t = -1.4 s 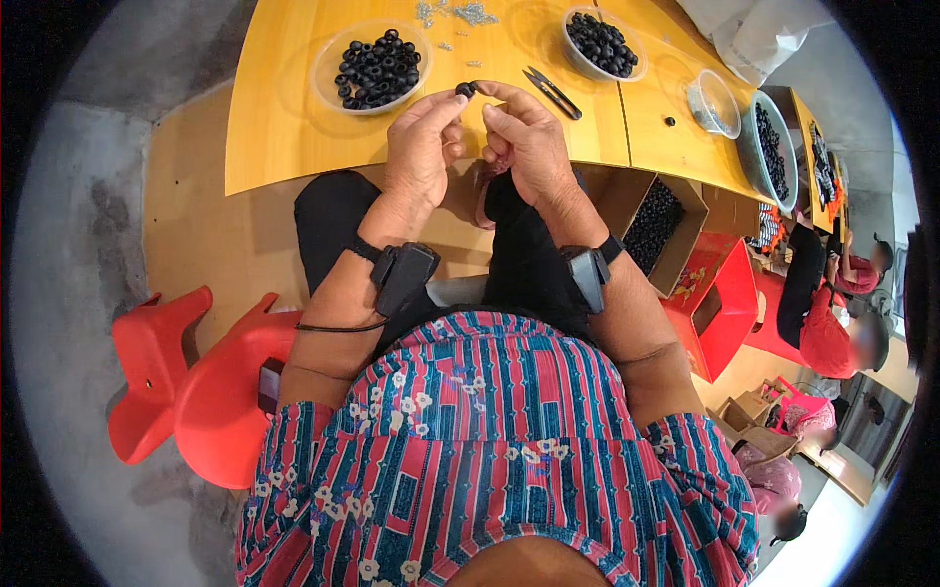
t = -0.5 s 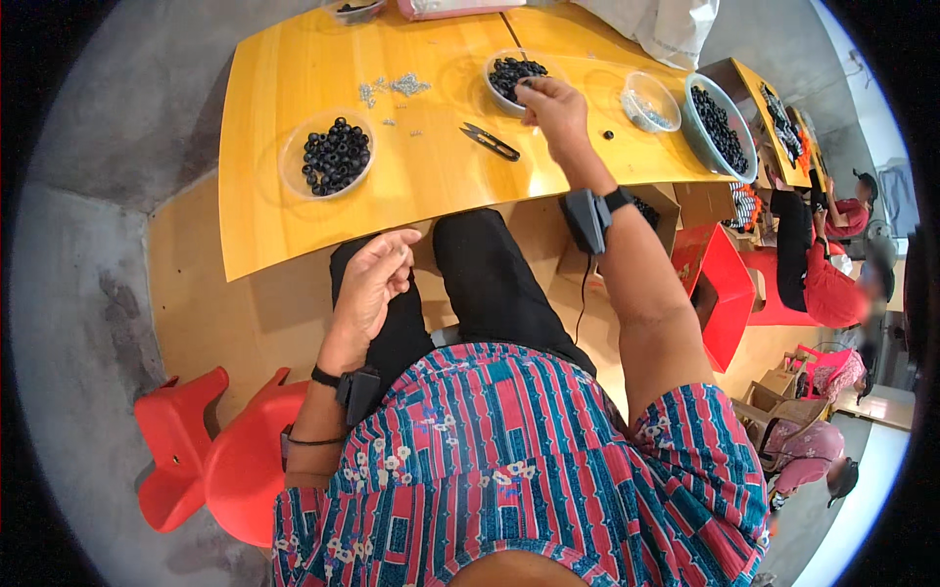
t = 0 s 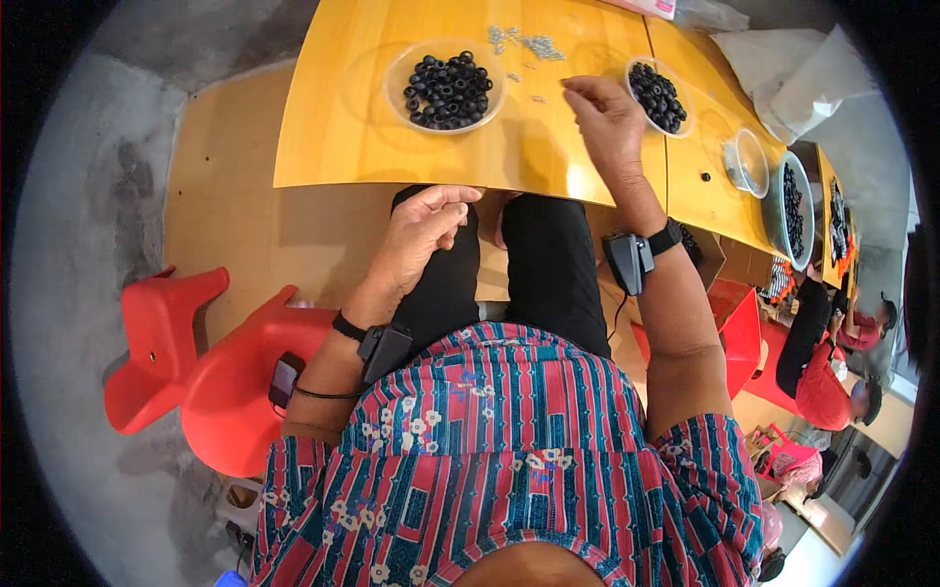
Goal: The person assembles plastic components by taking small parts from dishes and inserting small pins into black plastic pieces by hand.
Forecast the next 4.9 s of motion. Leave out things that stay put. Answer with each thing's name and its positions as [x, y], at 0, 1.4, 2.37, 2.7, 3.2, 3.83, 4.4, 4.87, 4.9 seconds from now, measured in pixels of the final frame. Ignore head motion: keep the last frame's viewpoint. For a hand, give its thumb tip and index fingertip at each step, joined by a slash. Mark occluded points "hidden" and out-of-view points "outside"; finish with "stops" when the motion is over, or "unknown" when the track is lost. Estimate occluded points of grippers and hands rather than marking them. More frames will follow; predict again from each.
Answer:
round black plastic shell: hidden hidden [455, 159] [453, 172] [450, 189] [443, 181] [437, 173] [456, 177] [459, 178]
small black plastic insert: hidden hidden hidden hidden hidden hidden [472, 114] [547, 159] [556, 160]
right hand: [570, 92]/[570, 86] [429, 105]/[427, 97] [464, 169]/[459, 152] [462, 175]/[454, 162] [468, 90]/[459, 79] [451, 86]/[457, 76] [482, 124]/[468, 112] [554, 146]/[538, 141] [556, 142]/[540, 137]

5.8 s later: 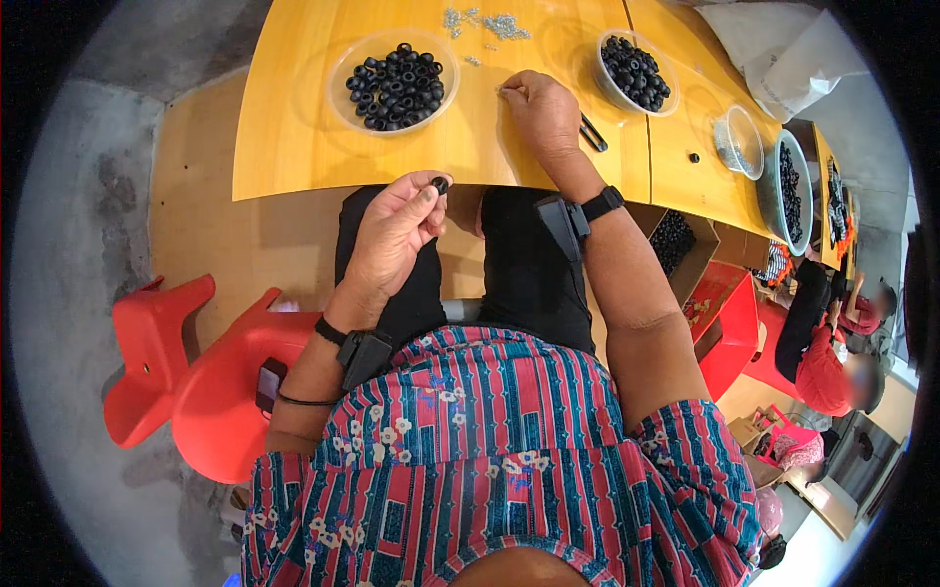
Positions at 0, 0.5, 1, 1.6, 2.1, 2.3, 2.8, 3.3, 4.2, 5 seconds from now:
round black plastic shell: [439, 185] [457, 154] [452, 128] [448, 118] [441, 119] [440, 119] [445, 144] [450, 174] [459, 167] [464, 160]
small silver metal pin: [501, 91] [514, 95] [509, 100] [500, 97] [492, 98] [493, 97] [502, 162] [507, 182] [499, 191] [499, 192]
left hand: [427, 189]/[444, 182] [461, 147]/[474, 144] [493, 122]/[496, 109] [485, 113]/[481, 109] [475, 111]/[474, 108] [474, 107]/[477, 103] [477, 153]/[487, 150] [441, 155]/[478, 150] [461, 174]/[481, 140] [468, 170]/[473, 148]
right hand: [505, 93]/[511, 91] [521, 95]/[515, 101] [506, 106]/[498, 114] [493, 101]/[491, 108] [492, 92]/[490, 100] [495, 91]/[492, 91] [499, 157]/[495, 147] [513, 160]/[506, 156] [508, 167]/[498, 162] [506, 167]/[497, 158]

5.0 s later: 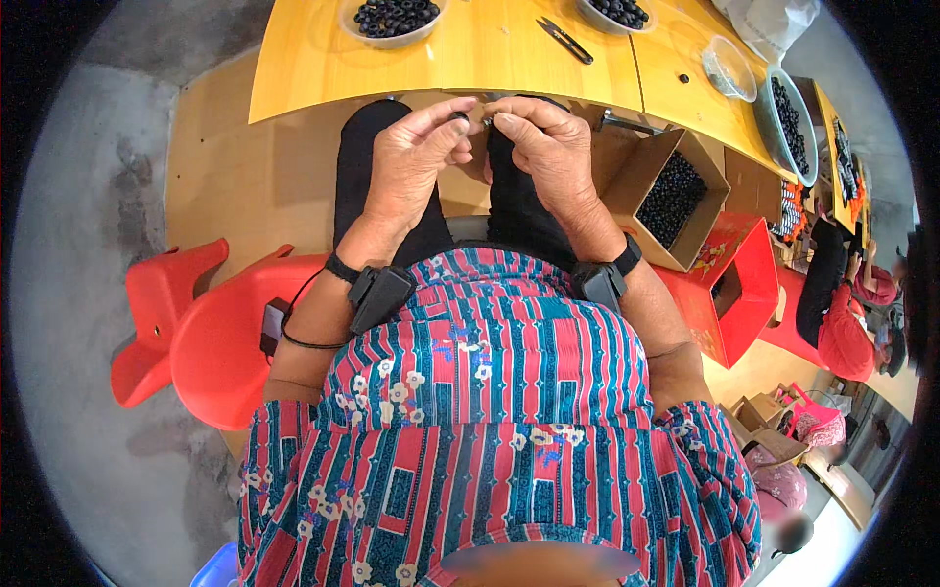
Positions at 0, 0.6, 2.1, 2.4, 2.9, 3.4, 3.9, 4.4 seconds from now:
round black plastic shell: [458, 119] [472, 126] [459, 118] [460, 121] [469, 122] [474, 125] stops
small silver metal pin: [488, 120] [479, 121] [461, 118] [463, 121] [472, 121] [477, 125] stops
left hand: [463, 126]/[467, 108] [463, 126]/[476, 104] [444, 122]/[457, 98] [447, 123]/[458, 99] [454, 124]/[466, 101] [457, 128]/[470, 103] stops
right hand: [502, 121]/[491, 114] [490, 124]/[483, 111] [513, 114]/[495, 97] [523, 111]/[498, 112] [520, 113]/[494, 103] [506, 122]/[495, 100] [505, 128]/[495, 109] [504, 120]/[495, 103]

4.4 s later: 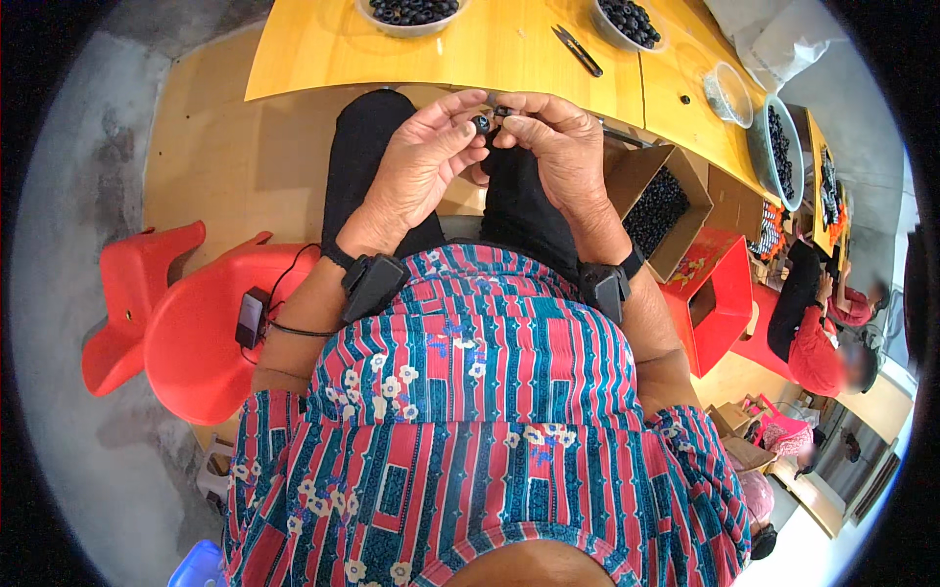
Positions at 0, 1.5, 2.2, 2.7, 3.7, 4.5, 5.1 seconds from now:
right hand: [510, 120]/[503, 101] [508, 120]/[493, 108] [506, 120]/[491, 109] [509, 121]/[495, 108] [499, 115]/[486, 108] [498, 105]/[477, 97] [493, 112]/[490, 102]

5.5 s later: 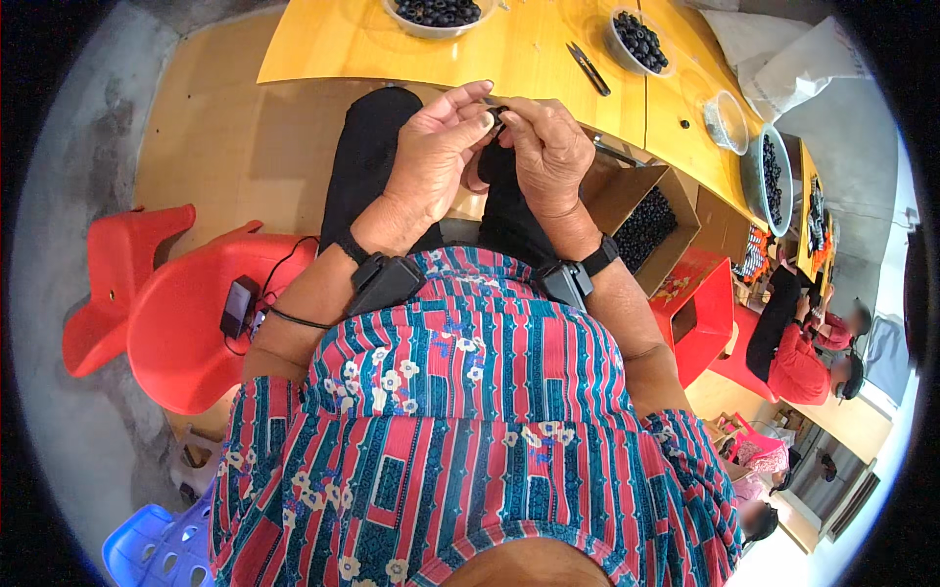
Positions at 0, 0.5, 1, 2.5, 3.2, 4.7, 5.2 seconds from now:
left hand: [485, 118]/[489, 92] [490, 116]/[492, 81] [484, 117]/[492, 86] [500, 123]/[501, 95] [491, 123]/[492, 113] [485, 127]/[490, 118] [483, 130]/[484, 113]
right hand: [506, 115]/[507, 102] [517, 107]/[496, 92] [510, 109]/[494, 88] [521, 105]/[506, 78] [512, 105]/[503, 105] [507, 117]/[496, 110] [511, 110]/[490, 99]

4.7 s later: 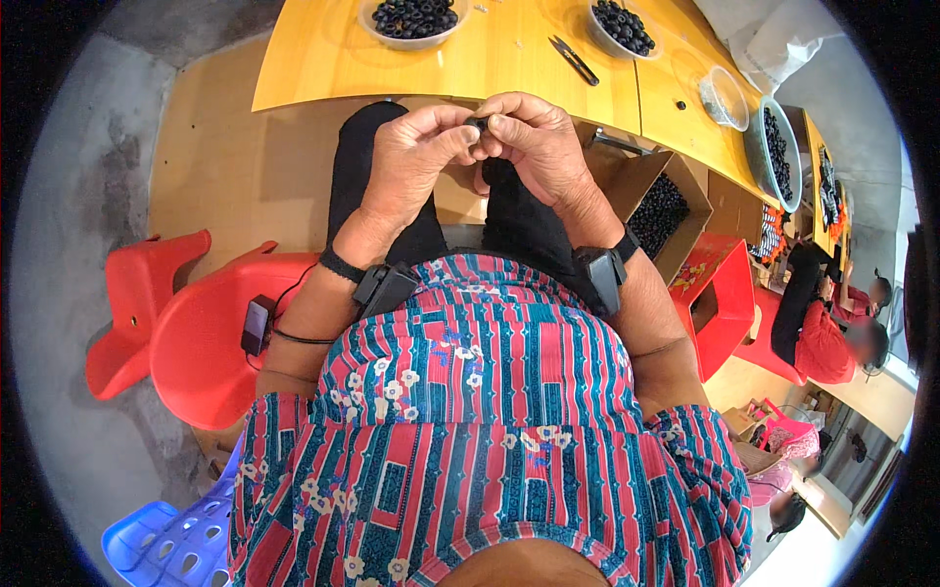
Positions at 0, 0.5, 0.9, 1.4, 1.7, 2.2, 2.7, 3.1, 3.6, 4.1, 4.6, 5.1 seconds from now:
right hand: [492, 120]/[481, 115] [495, 113]/[474, 105] [485, 112]/[470, 94] [475, 132]/[454, 118] [472, 127]/[455, 121] [494, 107]/[479, 89] [496, 110]/[481, 108] [493, 112]/[483, 113] [494, 106]/[483, 107] [495, 112]/[492, 108] [490, 114]/[484, 106] [484, 114]/[484, 106]

